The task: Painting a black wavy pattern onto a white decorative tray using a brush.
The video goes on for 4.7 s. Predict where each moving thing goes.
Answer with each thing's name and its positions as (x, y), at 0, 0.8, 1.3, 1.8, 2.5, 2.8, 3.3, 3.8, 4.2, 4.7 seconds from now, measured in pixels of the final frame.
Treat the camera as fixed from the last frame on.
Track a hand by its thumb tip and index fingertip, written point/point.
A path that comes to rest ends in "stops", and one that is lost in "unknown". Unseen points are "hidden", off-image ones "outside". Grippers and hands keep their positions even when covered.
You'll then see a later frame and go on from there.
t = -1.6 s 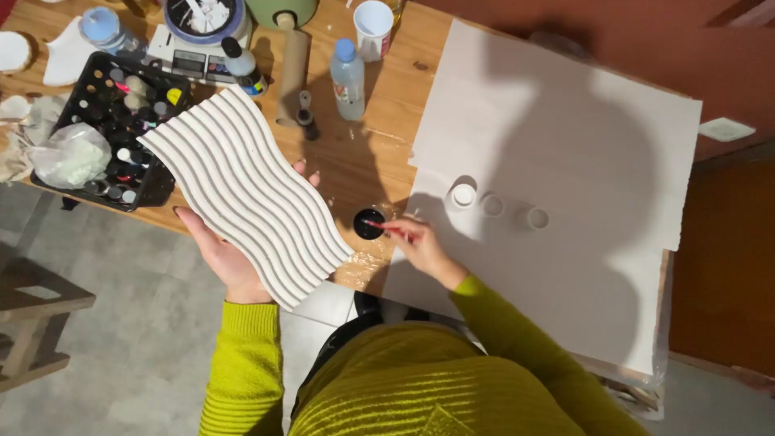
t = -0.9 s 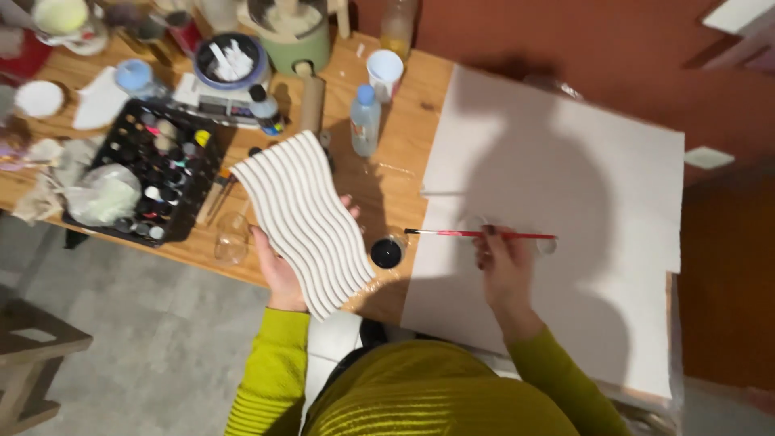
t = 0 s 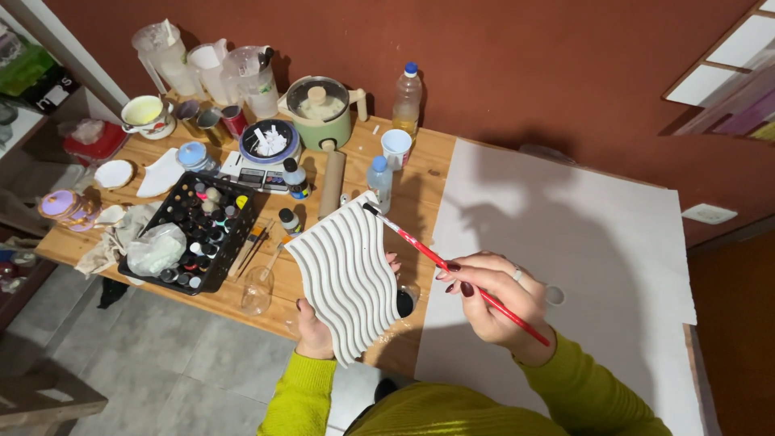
white wavy ridged tray: (346, 276) (346, 270) (345, 266) (341, 267) (344, 269) (344, 271) (339, 264) (336, 260) (338, 252) (336, 243)
red-handled paintbrush: (455, 274) (449, 288) (451, 320) (478, 302) (453, 313) (451, 284) (451, 316) (450, 322) (456, 327) (456, 338)
left hand: (296, 297)/(370, 245) (303, 302)/(360, 250) (300, 291)/(368, 238) (290, 286)/(368, 239) (299, 299)/(368, 244) (300, 301)/(370, 244) (293, 293)/(370, 240) (290, 288)/(366, 234) (291, 277)/(364, 227) (291, 263)/(361, 216)
right hand: (467, 274)/(456, 269) (458, 290)/(447, 285) (454, 319)/(444, 316) (492, 305)/(480, 294) (464, 312)/(448, 302) (461, 288)/(447, 278) (461, 314)/(448, 308) (459, 327)/(445, 315) (460, 328)/(447, 316) (460, 345)/(448, 332)

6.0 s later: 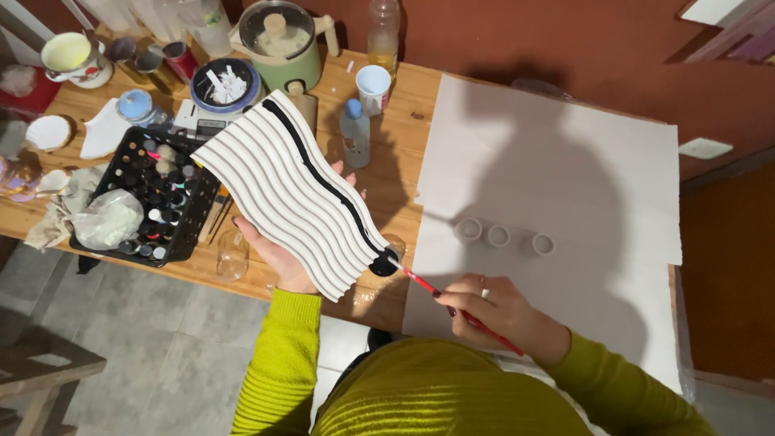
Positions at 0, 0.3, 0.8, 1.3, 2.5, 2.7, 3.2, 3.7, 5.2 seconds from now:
white wavy ridged tray: (292, 193) (288, 193) (315, 220) (315, 222) (320, 227) (319, 225) (322, 228) (324, 228) (320, 222)
red-handled paintbrush: (453, 304) (464, 296) (430, 220) (429, 228) (434, 237) (433, 235) (441, 245) (430, 244) (430, 276)
left hand: (231, 217)/(307, 157) (229, 217)/(308, 158) (257, 244)/(349, 187) (258, 255)/(350, 190) (265, 262)/(354, 193) (264, 258)/(355, 194) (266, 259)/(355, 193) (269, 259)/(353, 193) (265, 251)/(349, 189)
right hand: (456, 308)/(440, 299) (467, 305)/(447, 293) (446, 225)/(427, 214) (449, 232)/(427, 217) (445, 239)/(427, 226) (443, 236)/(423, 225) (452, 239)/(431, 232) (448, 244)/(429, 236) (444, 272)/(420, 261)

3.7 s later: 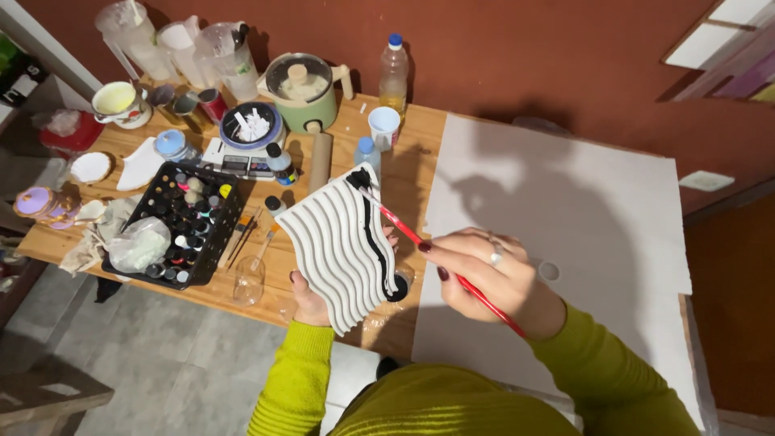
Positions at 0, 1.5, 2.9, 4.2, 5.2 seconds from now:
red-handled paintbrush: (438, 259) (438, 292) (433, 269) (436, 286) (438, 299)
left hand: (289, 273)/(366, 217) (285, 266)/(362, 213) (310, 280)/(342, 243) (313, 275)/(341, 247) (293, 260)/(352, 207)
right hand: (454, 260)/(437, 251) (451, 289)/(428, 277) (443, 268)/(430, 254) (442, 285)/(427, 273) (443, 301)/(427, 293)

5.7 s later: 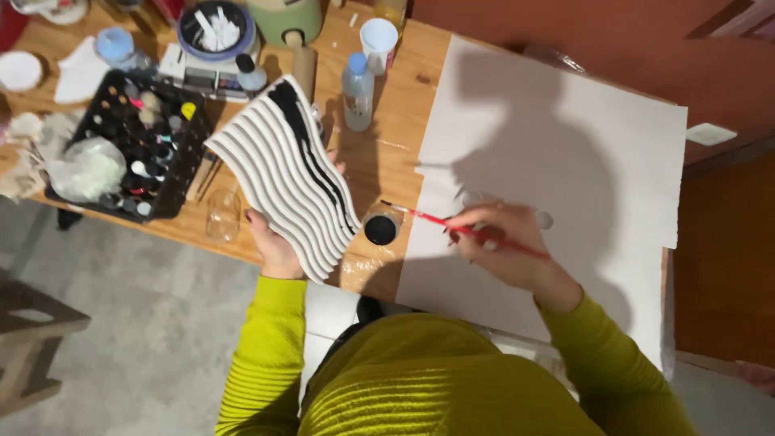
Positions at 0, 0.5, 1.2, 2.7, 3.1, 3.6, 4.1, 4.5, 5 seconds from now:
white wavy ridged tray: (285, 178) (266, 186) (299, 196) (330, 222) (319, 219) (319, 217) (311, 213) (302, 204) (300, 206)
red-handled paintbrush: (465, 229) (401, 222) (451, 250) (492, 295) (477, 294) (488, 306) (482, 301) (485, 301) (471, 302)
left hand: (244, 210)/(303, 148) (224, 216)/(277, 153) (232, 227)/(330, 157) (269, 271)/(359, 174) (254, 261)/(350, 168) (251, 259)/(349, 164) (240, 248)/(339, 160) (233, 237)/(326, 152) (235, 234)/(321, 152)
right hand: (458, 239)/(447, 230) (397, 226)/(391, 220) (456, 250)/(443, 237) (487, 283)/(470, 276) (476, 286)/(461, 280) (484, 298)/(464, 290) (478, 291)/(463, 285) (483, 294)/(464, 284) (470, 297)/(456, 290)

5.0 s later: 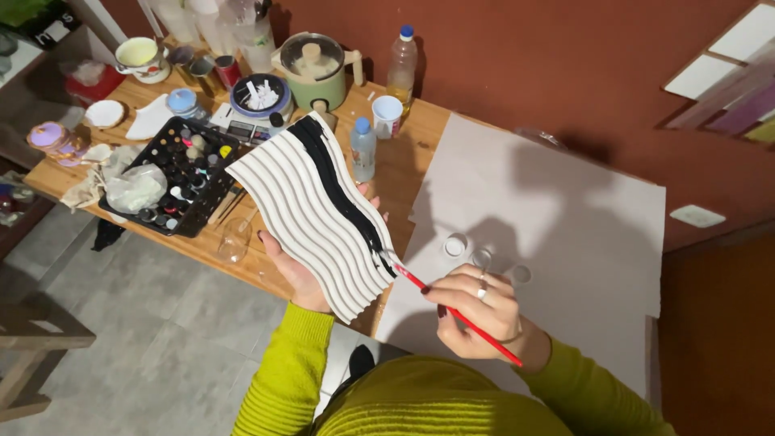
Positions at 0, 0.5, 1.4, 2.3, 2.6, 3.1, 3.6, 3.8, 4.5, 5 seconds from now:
red-handled paintbrush: (448, 306) (461, 316) (468, 321) (467, 314) (428, 292) (449, 309) (439, 298) (446, 313) (442, 306) (444, 300)
left hand: (256, 225)/(336, 176) (253, 218)/(333, 168) (245, 215)/(325, 165) (245, 218)/(320, 165) (251, 226)/(324, 167) (251, 228)/(326, 168) (247, 228)/(327, 170) (244, 229)/(321, 169) (278, 235)/(335, 174) (283, 236)/(334, 175)
right hand: (448, 304)/(435, 293) (459, 315)/(444, 303) (471, 320)/(454, 309) (465, 308)/(450, 297) (426, 287)/(415, 274) (445, 308)/(430, 299) (436, 295)/(423, 285) (443, 310)/(429, 301) (436, 300)/(426, 290) (437, 292)/(425, 280)

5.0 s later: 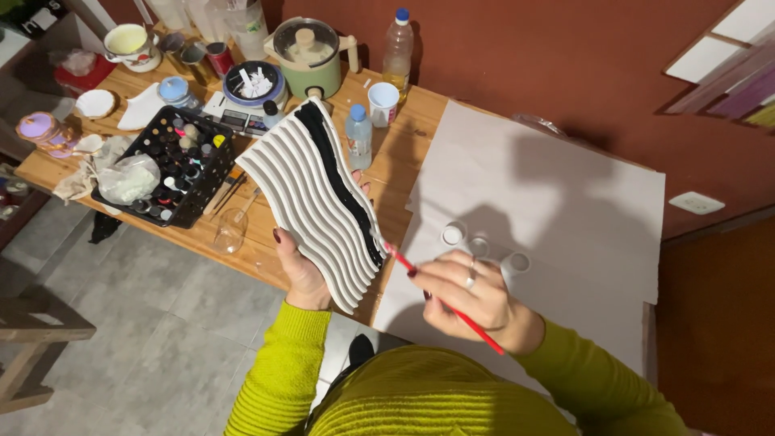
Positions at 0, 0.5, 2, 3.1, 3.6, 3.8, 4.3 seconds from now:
red-handled paintbrush: (440, 293) (449, 266) (441, 260) (431, 272) (437, 279) (446, 285) (443, 285)
left hand: (274, 231)/(328, 168) (273, 230)/(327, 168) (282, 233)/(331, 170) (279, 231)/(333, 168) (287, 230)/(339, 172) (292, 231)/(340, 172) (297, 231)/(343, 170)
right hand: (432, 285)/(420, 274) (440, 257)/(429, 250) (435, 250)/(423, 244) (423, 261)/(413, 252) (433, 272)/(420, 264) (437, 278)/(428, 271) (439, 276)/(429, 269)

